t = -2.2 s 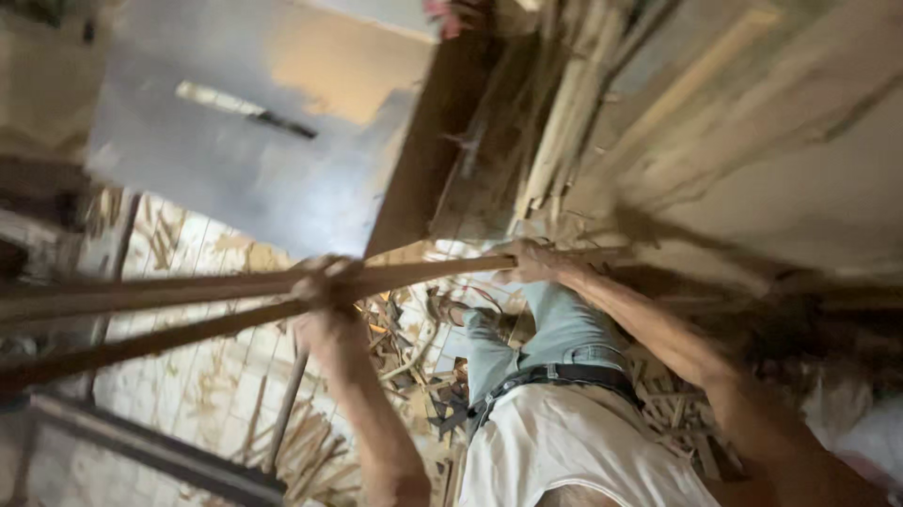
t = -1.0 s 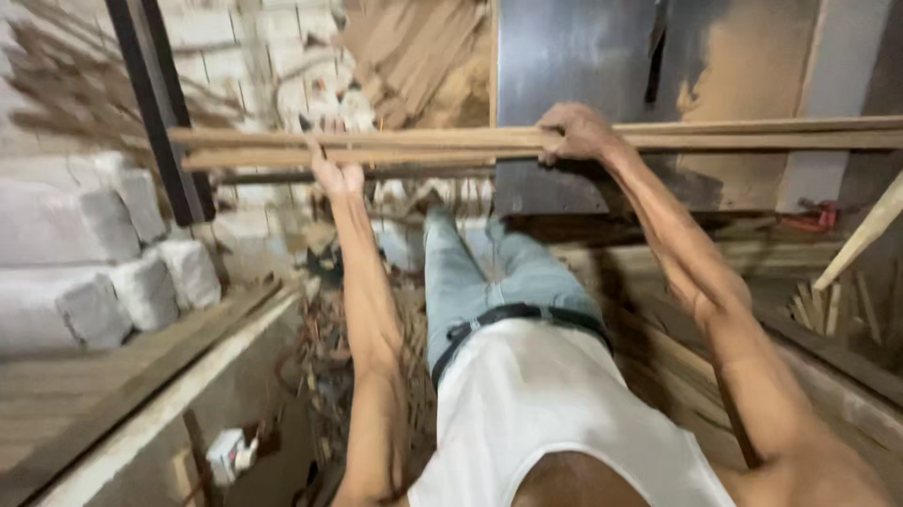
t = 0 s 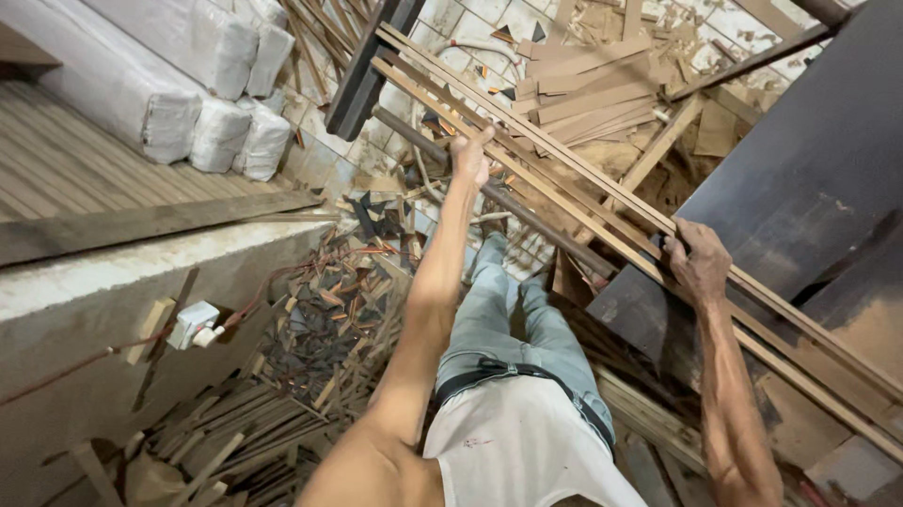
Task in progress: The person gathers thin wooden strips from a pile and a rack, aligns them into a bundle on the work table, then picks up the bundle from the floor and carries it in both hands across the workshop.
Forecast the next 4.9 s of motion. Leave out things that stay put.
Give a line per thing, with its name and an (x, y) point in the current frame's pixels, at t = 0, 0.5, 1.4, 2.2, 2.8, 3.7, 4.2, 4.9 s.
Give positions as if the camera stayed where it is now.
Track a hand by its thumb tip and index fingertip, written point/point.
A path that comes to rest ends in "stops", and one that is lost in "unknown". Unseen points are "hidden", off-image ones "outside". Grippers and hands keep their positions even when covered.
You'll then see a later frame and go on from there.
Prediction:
bundle of long wooden strips: (628, 225) (614, 220) (613, 219) (623, 216) (620, 211) (600, 193) (648, 223) (620, 208)
left hand: (497, 115)/(488, 99) (489, 105)/(477, 99) (484, 119)/(486, 117) (485, 98)/(486, 95) (466, 83)/(478, 90) (465, 104)/(471, 101) (663, 284)/(671, 228) (511, 169)/(520, 148)
right hand: (668, 236)/(674, 216) (634, 251)/(635, 243) (640, 249)/(635, 233) (638, 239)/(645, 214) (629, 233)/(639, 204) (604, 206)/(612, 199) unknown

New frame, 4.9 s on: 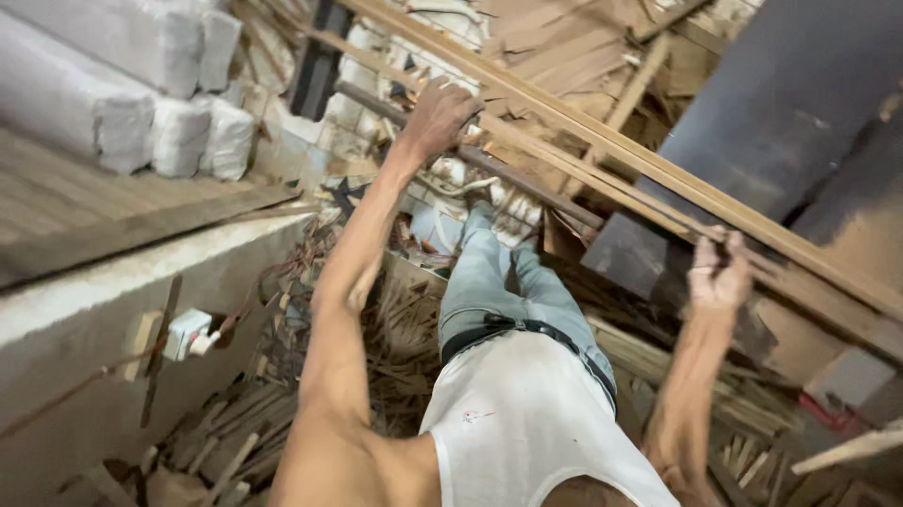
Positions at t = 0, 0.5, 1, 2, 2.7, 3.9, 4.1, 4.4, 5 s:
bundle of long wooden strips: (600, 148) (596, 145) (593, 142) (589, 145) (585, 155) stops
long thin wooden strip: (621, 194) (594, 168) (590, 169) hidden hidden hidden hidden hidden hidden
left hand: (483, 122)/(489, 97) (493, 113)/(514, 98) (494, 132)/(501, 101) (501, 127)/(504, 105) (495, 128)/(507, 108) (486, 115)/(489, 115) (485, 120)/(484, 116) (451, 93)/(426, 74) (426, 46)/(436, 52)
right hand: (747, 218)/(745, 216) (725, 198)/(724, 196) (678, 206)/(682, 210) (555, 120)/(559, 111) (569, 140)/(563, 133) (562, 134)/(556, 127) (549, 155)/(547, 121) (552, 152)/(550, 113) (543, 124)/(544, 113)

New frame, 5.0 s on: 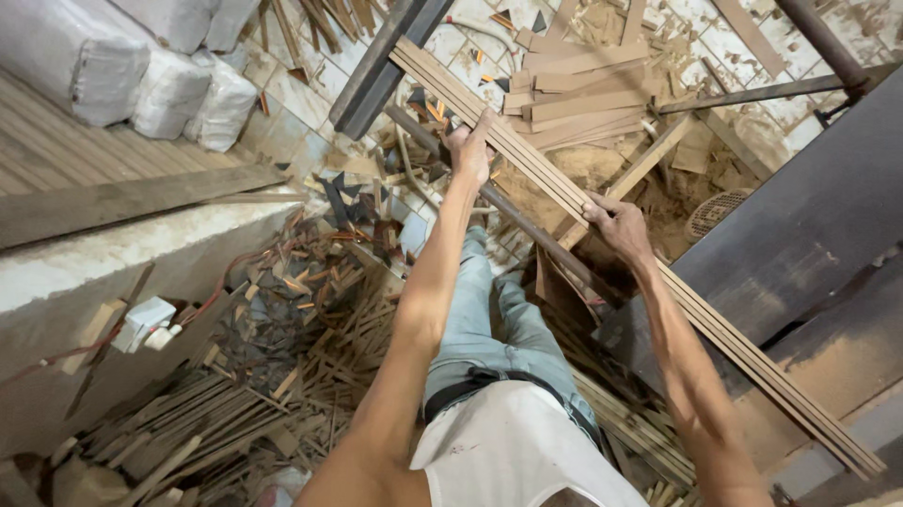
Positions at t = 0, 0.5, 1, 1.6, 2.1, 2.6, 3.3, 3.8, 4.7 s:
bundle of long wooden strips: (614, 239) (635, 277) (657, 256) (679, 275) (683, 265) (690, 276) (716, 263) (625, 216) (461, 174)
left hand: (491, 100)/(497, 107) (459, 111)/(472, 111) (505, 63)/(510, 64) (562, 141)/(555, 128) (548, 157)/(562, 116) (669, 278)/(688, 256) (693, 266)/(716, 242) (661, 291)/(675, 270) (462, 303)/(450, 279)
right hand: (584, 202)/(585, 189) (648, 295)/(655, 272) (675, 269)/(688, 247) (775, 378)/(791, 371) (767, 364)/(786, 355) (768, 359)/(773, 353) (791, 347)/(799, 342) unknown

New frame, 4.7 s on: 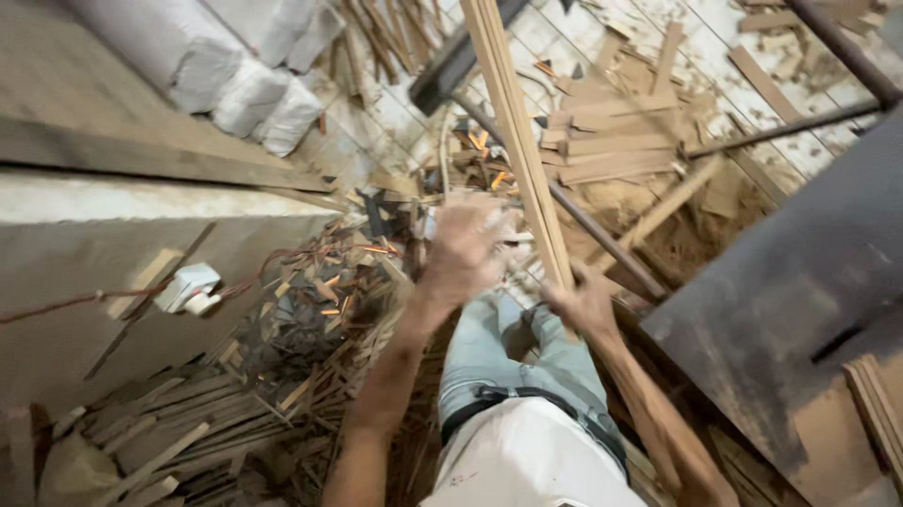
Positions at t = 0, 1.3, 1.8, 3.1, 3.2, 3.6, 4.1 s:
bundle of short wooden offcuts: (878, 415) outside outside hidden hidden hidden hidden
long thin wooden strip: hidden hidden hidden hidden outside outside (669, 437)
left hand: (520, 253)/(513, 221) (554, 330)/(565, 311) (605, 294)/(623, 283) (556, 402)/(575, 396) (547, 404)/(565, 395) (611, 476)/(653, 471) (621, 343)/(645, 330)
right hand: (545, 286)/(549, 269) (855, 426)/(874, 423) (665, 396)/(689, 398) unknown

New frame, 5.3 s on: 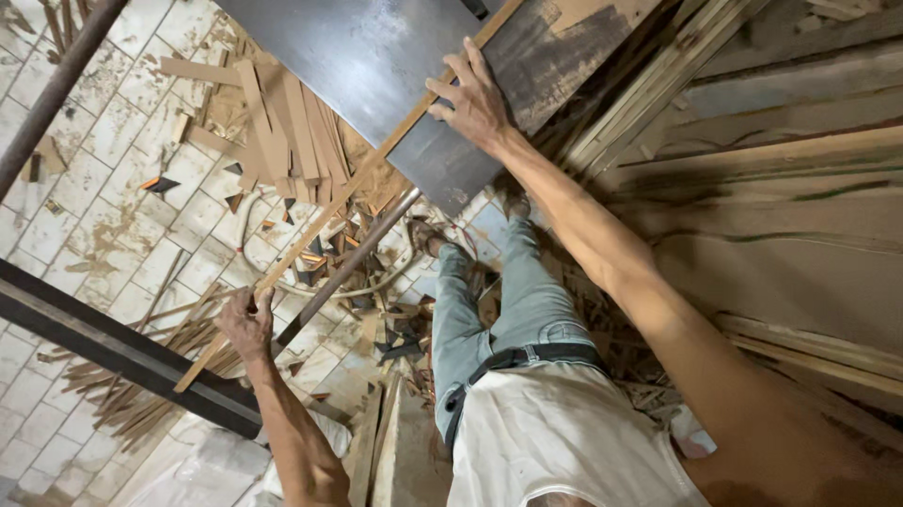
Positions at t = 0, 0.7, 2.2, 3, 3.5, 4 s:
long thin wooden strip: (374, 159) (347, 174) (307, 203) (340, 174) (344, 207) (356, 203)
left hand: (273, 278)/(256, 282) (259, 291)/(229, 300) (224, 337)/(161, 363) (333, 227)/(333, 222) (280, 287)/(264, 278) (286, 293)/(270, 287)
right hand: (420, 105)/(417, 74) (403, 95)/(405, 51) (315, 201)/(292, 192) (403, 29)/(406, 38) (431, 66)/(425, 77) (400, 157)/(392, 131)

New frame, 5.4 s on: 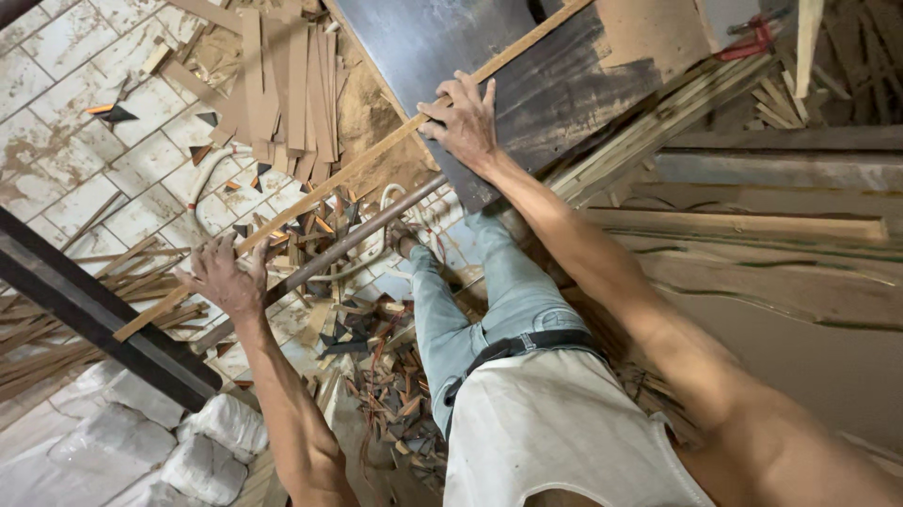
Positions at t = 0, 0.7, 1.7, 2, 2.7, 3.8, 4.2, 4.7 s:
long thin wooden strip: (367, 158) (347, 163) (379, 155) (371, 157) (338, 131) (311, 133) (313, 228) (239, 393)
small wooden offcut: hidden hidden hidden hidden hidden outside (444, 83) (382, 212)
left hand: (266, 234)/(232, 226) (222, 255)/(183, 265) (221, 269)/(182, 280) (214, 271)/(178, 277) (181, 257)/(145, 257) (235, 396)/(213, 417) (344, 420)/(338, 442) (371, 400)/(385, 382)
right hand: (415, 125)/(414, 104) (436, 116)/(429, 96) (423, 130)/(425, 109) (422, 128)/(423, 106) (397, 93)/(396, 69) outside (466, 94)/(461, 90) (385, 227)/(375, 218)

